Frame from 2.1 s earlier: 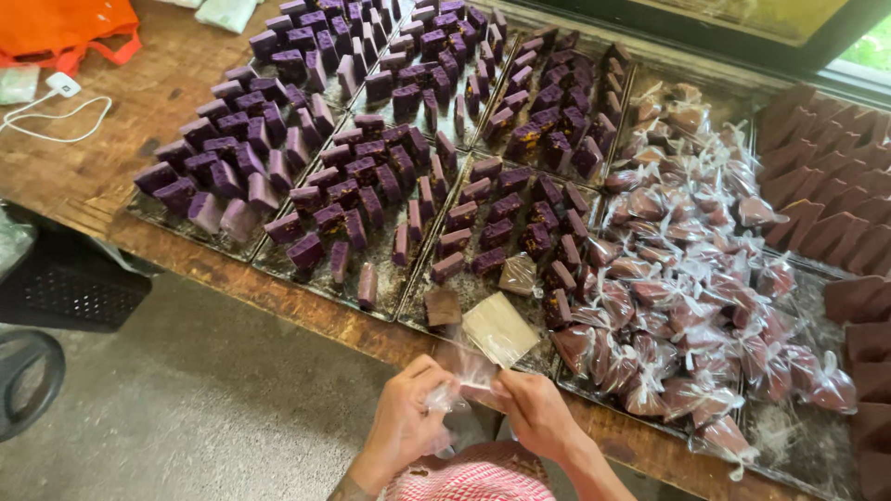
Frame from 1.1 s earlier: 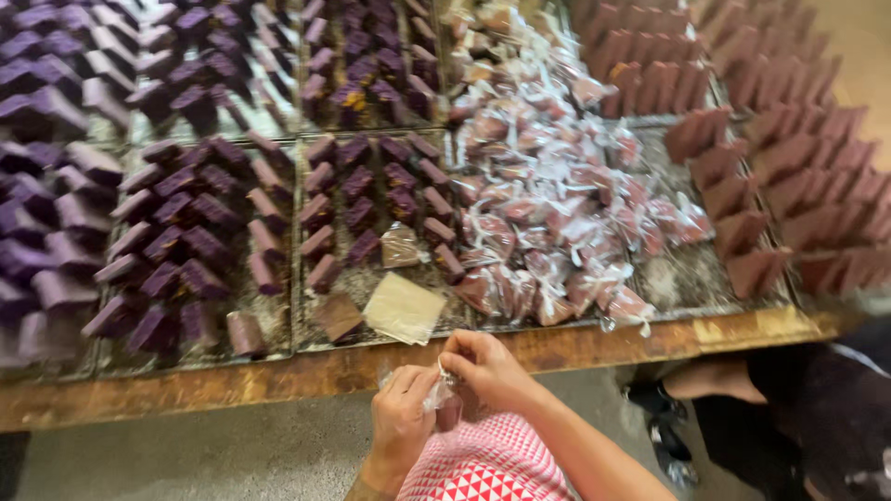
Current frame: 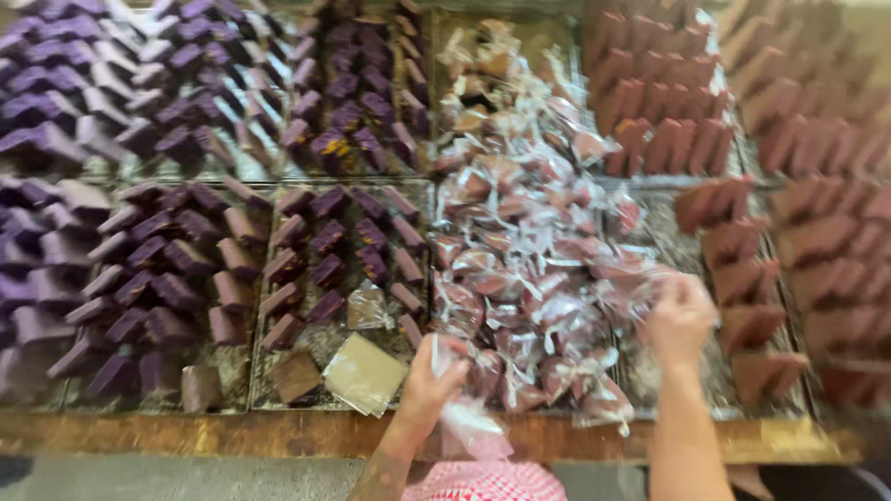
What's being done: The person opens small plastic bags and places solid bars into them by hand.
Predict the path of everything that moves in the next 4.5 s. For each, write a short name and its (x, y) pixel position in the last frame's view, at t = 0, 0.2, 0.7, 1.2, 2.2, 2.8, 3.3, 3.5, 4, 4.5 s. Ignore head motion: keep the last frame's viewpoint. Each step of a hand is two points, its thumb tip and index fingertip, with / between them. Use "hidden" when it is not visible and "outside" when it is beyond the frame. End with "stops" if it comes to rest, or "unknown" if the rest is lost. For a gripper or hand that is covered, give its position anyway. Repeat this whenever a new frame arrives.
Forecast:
bunch of small clear plastic bags: (471, 422) (442, 433) (406, 459) outside outside (460, 429) (420, 415) (419, 421) (395, 426) outside
brown bar in a clear bag: (633, 289) (651, 250) (631, 241) stops
brown triangular bar: (695, 206) (695, 206) (695, 206) (695, 206) (695, 206) (695, 206) (695, 206) (673, 216) (606, 282) (367, 456)
small clear plastic bag: hidden hidden hidden (351, 495) (415, 422) (463, 400) (405, 372) (401, 376) (378, 374) (325, 434)
left hand: (465, 365)/(460, 349) (414, 392)/(415, 363) (408, 416)/(408, 408) (351, 480)/(350, 476) (402, 479)/(396, 464) (445, 375)/(444, 365) (381, 376)/(378, 359) (377, 381)/(377, 366) (357, 386)/(359, 370) (329, 484)/(337, 456)
right hand: (670, 278)/(664, 280) (659, 255)/(655, 252) (422, 432)/(417, 407) (364, 489)/(362, 462) (422, 442)/(434, 453) (493, 415)/(481, 383) (684, 189)/(685, 179) (673, 209)/(675, 206) (595, 294)/(596, 277) (367, 473)/(360, 430)

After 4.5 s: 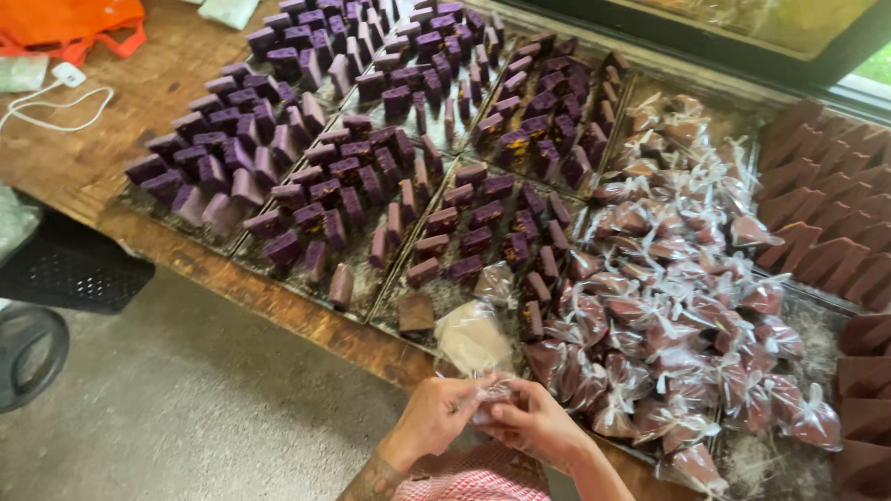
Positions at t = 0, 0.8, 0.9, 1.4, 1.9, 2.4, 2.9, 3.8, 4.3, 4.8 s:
bunch of small clear plastic bags: (473, 415) (421, 461) (416, 465) (383, 495) (381, 491) (386, 483) (429, 491) (447, 401) (519, 417) (575, 416)
brown triangular bar: (490, 404) (439, 392) (445, 403) (438, 471) (447, 468) (456, 457) (473, 406) (483, 436) (523, 427) (702, 388)
small clear plastic bag: (476, 362) (444, 383) (452, 391) (448, 453) (453, 455) (460, 450) (473, 408) (481, 429) (523, 416) (699, 382)
left hand: (481, 397)/(494, 377) (433, 417)/(440, 400) (428, 418)/(435, 402) (433, 450)/(437, 450) (415, 426)/(413, 421) (417, 430)/(419, 432) (429, 406)/(443, 404) (487, 424)/(499, 410) (540, 411)/(538, 413) (600, 369)/(602, 357)
right hand: (493, 414)/(490, 380) (448, 410)/(447, 414) (448, 416)/(452, 419) (460, 452)/(444, 432) (459, 432)/(473, 440) (460, 442)/(462, 441) (473, 423)/(439, 434) (506, 415)/(507, 416) (543, 433)/(552, 427) (770, 382)/(758, 376)

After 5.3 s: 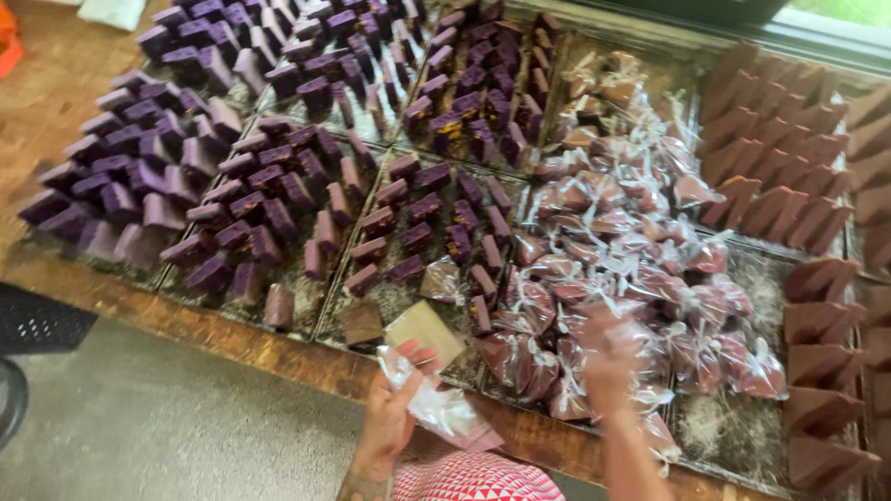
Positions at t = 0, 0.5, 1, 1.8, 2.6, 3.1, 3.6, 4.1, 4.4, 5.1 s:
bunch of small clear plastic bags: (448, 413) (392, 435) (350, 463) (376, 450) (501, 435) (503, 411) (464, 400) (425, 377) (427, 352) (386, 423)
brown triangular bar: (813, 461) (813, 461) (813, 461) (813, 461) (813, 461) (802, 459) (791, 457) (784, 393) (531, 363) (406, 383)
small clear plastic bag: hidden hidden hidden (409, 428) (532, 370) (521, 364) (458, 350) (431, 333) (437, 307) (397, 391)
left hand: (420, 374)/(418, 343) (391, 389)/(398, 379) (369, 429)/(372, 421) (399, 426)/(404, 412) (514, 388)/(516, 383) (494, 351)/(500, 334) (440, 345)/(440, 326) (406, 326)/(407, 306) (416, 317)/(414, 280) (383, 425)/(400, 391)
right hand: (588, 343)/(586, 327) (384, 435)/(390, 433) (377, 440)/(384, 423) (432, 429)/(445, 432) (538, 387)/(536, 411) (737, 416)/(742, 407) (812, 451)/(794, 434) (776, 401)/(775, 385) (529, 391)/(544, 345) (408, 410)/(410, 389)

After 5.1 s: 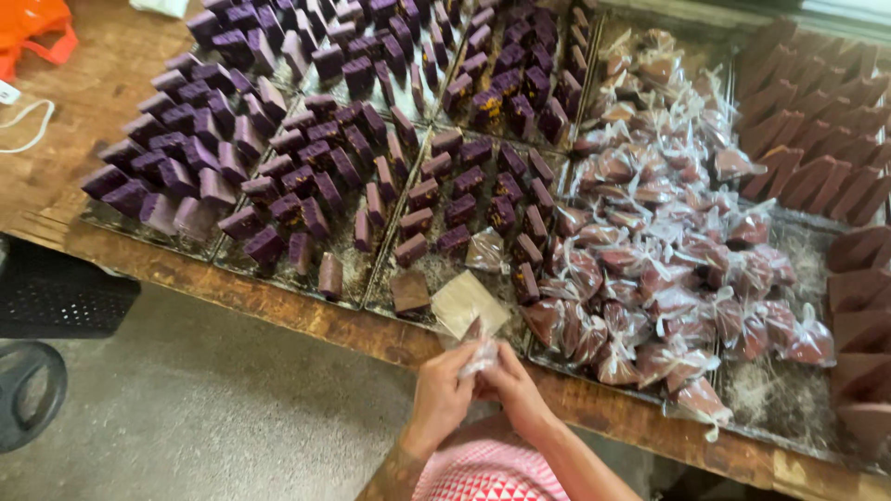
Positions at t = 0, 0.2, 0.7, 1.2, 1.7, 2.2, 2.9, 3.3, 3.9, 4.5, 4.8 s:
bunch of small clear plastic bags: (475, 366) (484, 398) (420, 463) (433, 430) (440, 430) (465, 442) (485, 371) (596, 370) (556, 384) (501, 350) (450, 377)
brown triangular bar: (476, 341) (468, 361) (462, 399) (449, 321) (470, 405) (476, 388) (546, 384) (598, 392) (798, 407) (749, 378) (749, 378)
small clear plastic bag: (476, 342) (465, 356) (458, 393) (448, 322) (469, 398) (473, 380) (542, 381) (597, 386) (795, 402) (749, 375) (749, 375)
left hand: (471, 368)/(487, 337) (473, 399)/(489, 372) (439, 404)/(443, 374) (442, 367)/(443, 364) (439, 394)/(442, 384) (468, 369)/(478, 370) (547, 370)/(552, 359) (615, 372)/(608, 376) (520, 340)/(518, 306) (514, 317)/(510, 273) (481, 321)/(484, 322)
right hand: (484, 364)/(482, 345) (466, 384)/(462, 368) (476, 392)/(475, 391) (471, 378)/(470, 377) (495, 394)/(495, 389) (483, 383)/(479, 378) (564, 371)/(571, 370) (627, 412)/(634, 410) (823, 387)/(815, 377) (520, 325)/(531, 300) (535, 304)/(529, 296)

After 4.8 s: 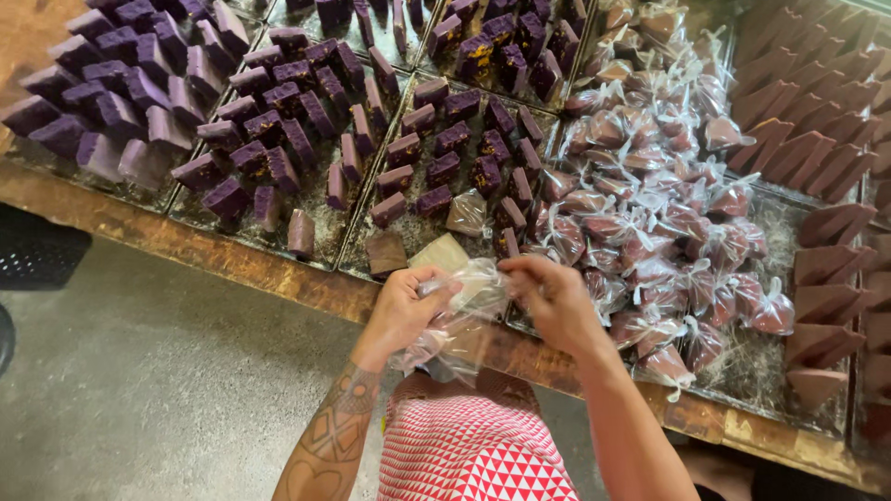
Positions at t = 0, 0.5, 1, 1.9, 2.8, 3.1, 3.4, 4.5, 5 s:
bunch of small clear plastic bags: (422, 345) (448, 316) (555, 354) (540, 343) (473, 318) (468, 327) (432, 321) (385, 393) (316, 386)
brown triangular bar: (816, 388) (816, 388) (816, 388) (816, 378) (588, 266) (497, 270) (473, 291) (431, 335) (438, 367)
small clear plastic bag: (471, 299) (492, 284) (584, 302) (573, 270) (498, 233) (465, 226) (454, 241) (421, 334) (430, 377)
left hand: (456, 289)/(459, 290) (448, 266)/(440, 278) (578, 371)/(574, 344) (531, 277)/(536, 270) (452, 252)/(457, 249) (437, 254)/(445, 248) (434, 258)/(444, 248) (467, 373)/(474, 365) (419, 380)/(427, 384)
right hand: (513, 275)/(507, 265) (518, 291)/(539, 296) (573, 339)/(580, 350) (846, 365)/outside (625, 275)/(638, 251) (518, 282)/(524, 249) (470, 319)/(477, 267) (446, 354)/(449, 346) (460, 377)/(457, 366)

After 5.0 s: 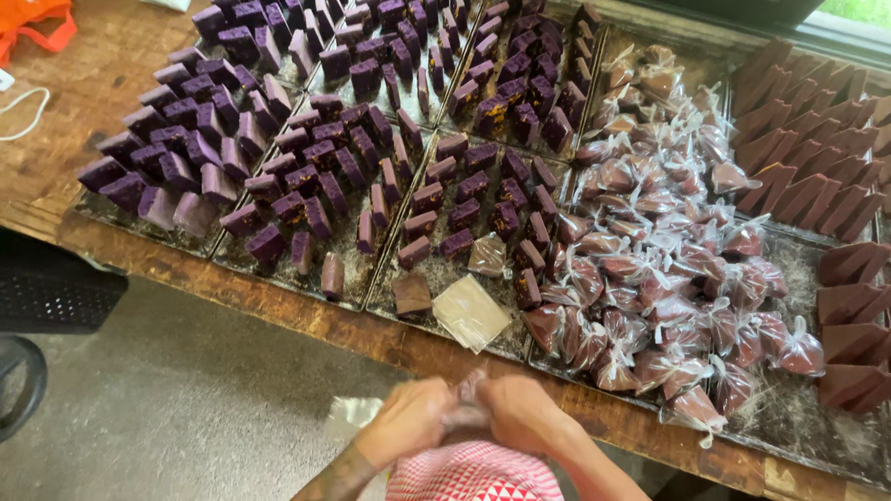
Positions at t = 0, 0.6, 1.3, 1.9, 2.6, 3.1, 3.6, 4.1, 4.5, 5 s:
bunch of small clear plastic bags: (356, 415) (440, 385) (462, 439) (467, 363) (529, 338) (568, 376) (560, 386) (544, 398) (489, 376) (460, 409)
brown triangular bar: (469, 401) (494, 417) (517, 383) (541, 389) (606, 358) (810, 265) (762, 275) stops
small clear plastic bag: (466, 404) (492, 407) (514, 381) (532, 387) (601, 358) (816, 265) (762, 272) stops
small clear plastic bag: hidden hidden hidden hidden hidden hidden hidden hidden (499, 357) (480, 376)
left hand: (455, 409)/(462, 413) (464, 372)/(466, 367) (465, 379)/(473, 380) (527, 367)/(540, 351) (608, 349)/(611, 341) (557, 353)/(570, 304) (533, 349)/(514, 306) (539, 377)/(533, 324) (490, 359)/(489, 332) (474, 366)/(470, 361)
right hand: (493, 407)/(489, 396) (504, 367)/(516, 373) (482, 383)/(484, 393) (550, 352)/(550, 355) (636, 376)/(643, 376) (874, 252)/(859, 259) (700, 281)/(696, 277) (563, 374)/(562, 350) (515, 375)/(528, 370) (499, 376)/(500, 367)

